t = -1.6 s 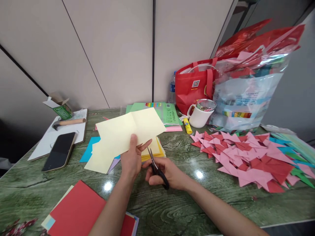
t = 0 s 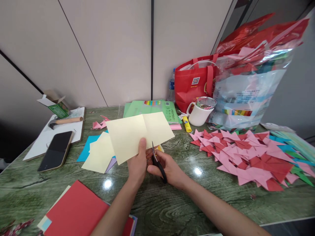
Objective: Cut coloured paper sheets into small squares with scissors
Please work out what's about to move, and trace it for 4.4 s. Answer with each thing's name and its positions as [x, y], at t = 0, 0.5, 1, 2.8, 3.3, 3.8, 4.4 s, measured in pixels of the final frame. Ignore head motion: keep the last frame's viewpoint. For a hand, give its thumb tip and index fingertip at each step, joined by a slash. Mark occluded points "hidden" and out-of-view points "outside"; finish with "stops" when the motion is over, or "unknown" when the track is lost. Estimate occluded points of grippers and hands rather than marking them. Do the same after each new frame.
creased pale yellow paper sheet: [140, 135] [140, 136] [140, 136] [141, 136] [141, 137] [142, 137] [146, 138]
right hand: [152, 172]/[148, 161] [150, 175]/[148, 161] [150, 175]/[147, 160] [147, 171]/[151, 165] [146, 169]/[152, 166] [148, 173]/[150, 162] [149, 172]/[151, 161]

